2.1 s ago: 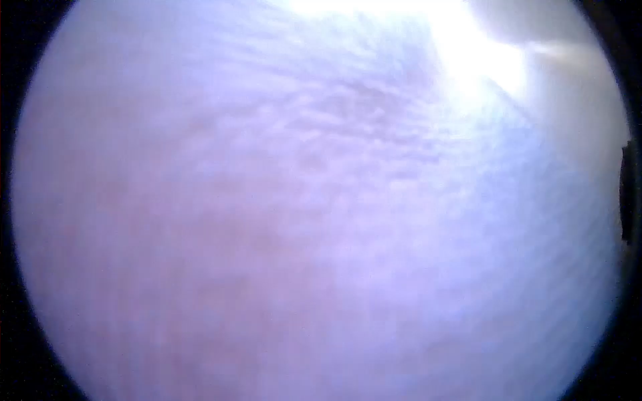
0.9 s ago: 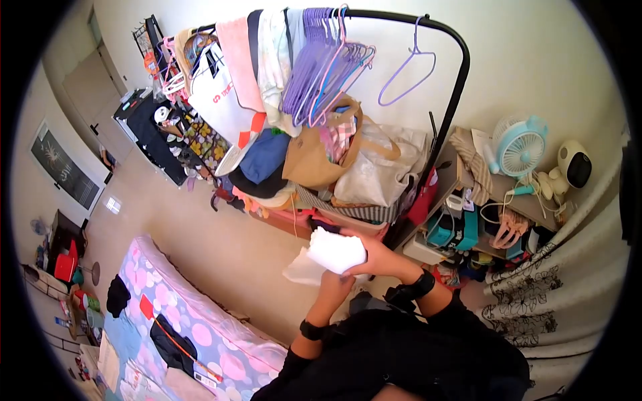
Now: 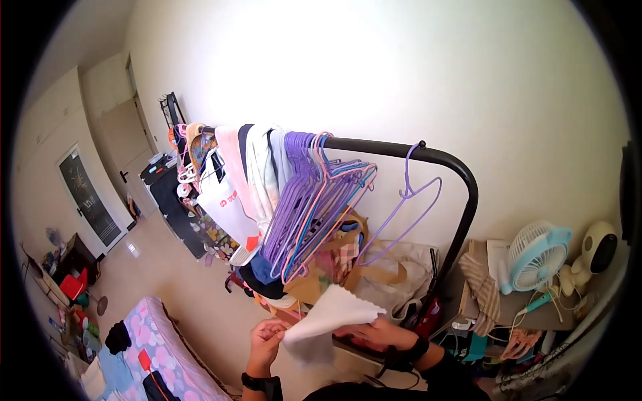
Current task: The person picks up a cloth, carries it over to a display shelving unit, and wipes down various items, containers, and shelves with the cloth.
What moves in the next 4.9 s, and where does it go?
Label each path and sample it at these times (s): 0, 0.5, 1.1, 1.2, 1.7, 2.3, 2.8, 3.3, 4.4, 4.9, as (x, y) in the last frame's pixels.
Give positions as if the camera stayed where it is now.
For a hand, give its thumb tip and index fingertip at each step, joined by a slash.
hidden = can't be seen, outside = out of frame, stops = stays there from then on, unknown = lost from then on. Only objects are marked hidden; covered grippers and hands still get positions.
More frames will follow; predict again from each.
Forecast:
white cloth: (326, 321) (290, 209) (364, 200) stops
left hand: (283, 333)/(281, 322) (290, 342)/(299, 323) (300, 343)/(309, 335) (304, 345)/(314, 336) (287, 330)/(293, 327) (206, 400)/(194, 390) outside/(198, 400) (192, 386)/(193, 384) (177, 367)/(164, 354) unknown
right hand: (351, 326)/(340, 324) (300, 162)/(307, 146) (357, 151)/(362, 133) (361, 155)/(366, 144) (383, 99)/(364, 82) outside outside outside (496, 314)/(492, 313) unknown

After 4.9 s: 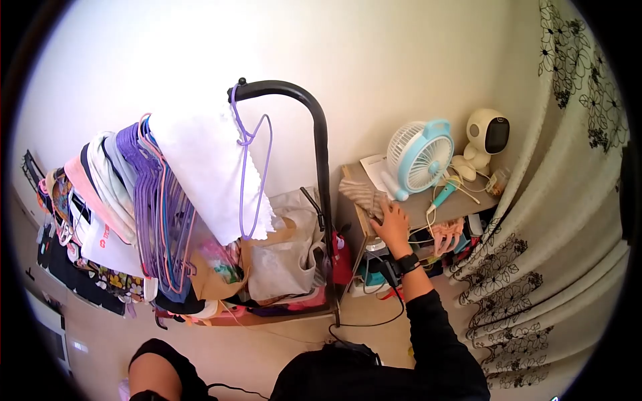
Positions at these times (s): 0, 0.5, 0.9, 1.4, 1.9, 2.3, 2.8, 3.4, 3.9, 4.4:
beige striped cloth: (369, 216) (369, 219) (302, 320) (209, 350) (147, 358) (144, 333) (113, 344) (90, 340) (99, 338) (115, 332)

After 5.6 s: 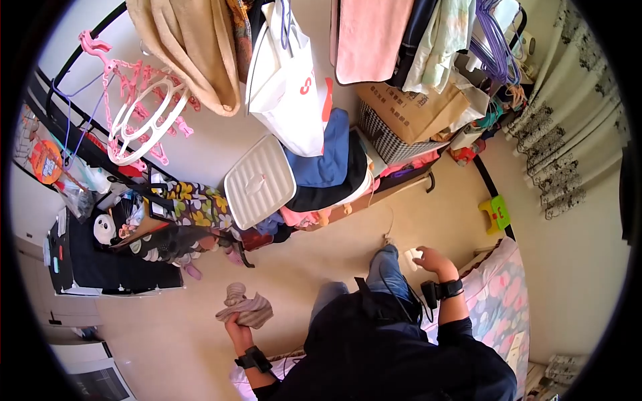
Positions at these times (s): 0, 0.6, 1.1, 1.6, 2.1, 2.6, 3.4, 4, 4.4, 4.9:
beige striped cloth: (246, 307) (267, 273) (241, 238) (183, 284) (120, 303) (101, 288) (79, 335) (60, 316) (57, 317) (51, 311)
left hand: (236, 313)/(234, 304) (254, 274)/(253, 265) (222, 246)/(230, 231) (171, 290)/(176, 276) (116, 320)/(116, 316) (92, 298)/(93, 295) (79, 337)/(81, 333) (63, 322)/(60, 319) (56, 323)/(54, 320) (53, 316)/(52, 315)
right hand: (412, 260)/(417, 248) (402, 258)/(405, 248) (256, 226)/(240, 206) (193, 280)/(173, 282) (125, 294)/(119, 288) (103, 274)/(103, 267) (74, 332)/(74, 331) (61, 318)/(57, 315) (59, 312)/(61, 312) (49, 303)/(49, 302)

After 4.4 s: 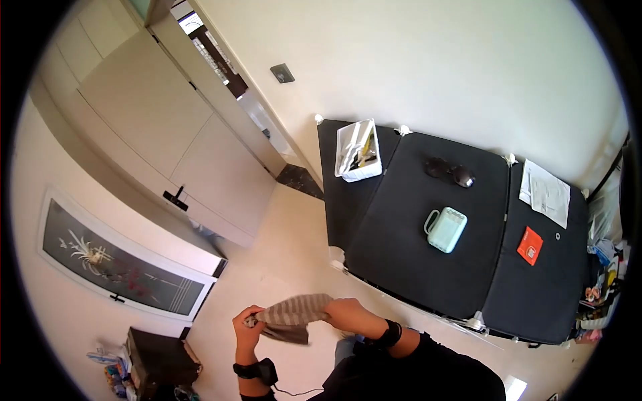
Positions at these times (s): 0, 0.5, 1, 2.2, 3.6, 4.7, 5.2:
beige striped cloth: (291, 315) (230, 244) (240, 189) (192, 148) (179, 103) (218, 87) (210, 76)
left hand: (263, 319)/(263, 312) (219, 248)/(219, 242) (228, 200)/(228, 195) (185, 165)/(184, 166) (184, 113)/(176, 111) (221, 92)/(215, 91) (211, 81)/(206, 80)
right hand: (326, 317)/(326, 314) (255, 239)/(256, 236) (262, 174)/(262, 173) (203, 129)/(203, 129) (183, 101)/(183, 95) (220, 85)/(217, 82) (215, 75)/(212, 72)

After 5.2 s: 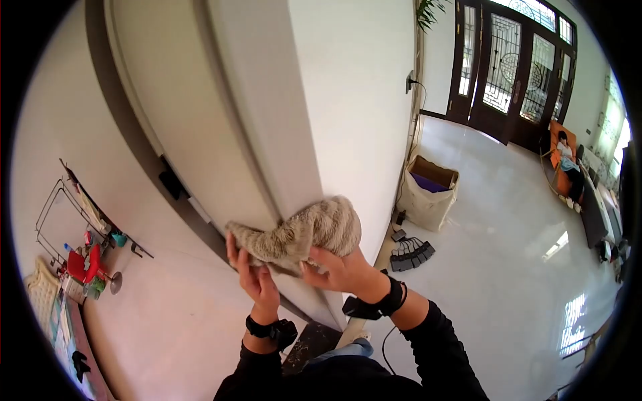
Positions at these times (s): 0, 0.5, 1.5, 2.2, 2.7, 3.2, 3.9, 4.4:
beige striped cloth: (299, 237) (329, 290) (470, 250) (488, 185) (507, 166) (490, 139) (464, 108) (448, 93)
left hand: (265, 266)/(246, 242) (311, 305)/(295, 295) (445, 269)/(442, 274) (473, 179)/(474, 182) (490, 163)/(491, 165) (476, 138)/(477, 139) (453, 106)/(453, 107) (438, 94)/(438, 94)
right hand: (306, 268)/(300, 254) (346, 294)/(335, 288) (489, 225)/(484, 220) (505, 191)/(503, 193) (520, 163)/(519, 166) (503, 138)/(504, 141) (472, 108)/(474, 110) (454, 91)/(454, 93)

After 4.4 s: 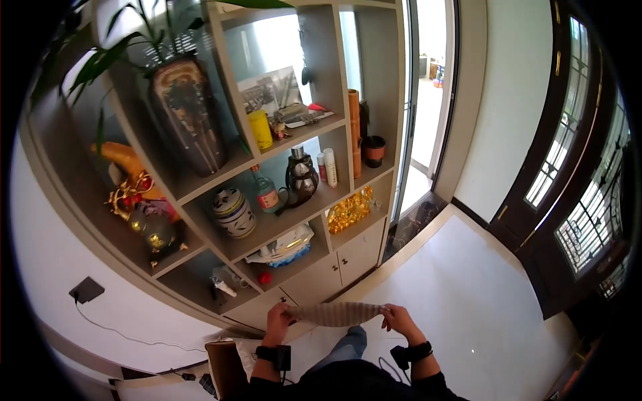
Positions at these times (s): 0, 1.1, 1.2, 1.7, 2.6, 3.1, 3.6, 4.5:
beige striped cloth: (336, 314) (399, 156) (397, 149) (386, 141) (385, 136) (382, 141) (382, 143) (377, 133)
left hand: (282, 308)/(285, 308) (373, 187)/(371, 182) (378, 176)/(373, 171) (384, 160)/(368, 154) (381, 159)/(362, 154) (374, 160)/(364, 155) (363, 162)/(362, 162) (380, 154)/(364, 150)
right hand: (382, 310)/(380, 314) (412, 153)/(411, 140) (409, 150)/(408, 134) (383, 153)/(382, 135) (383, 145)/(379, 131) (378, 148)/(374, 139) (377, 146)/(375, 142) (375, 137)/(374, 131)

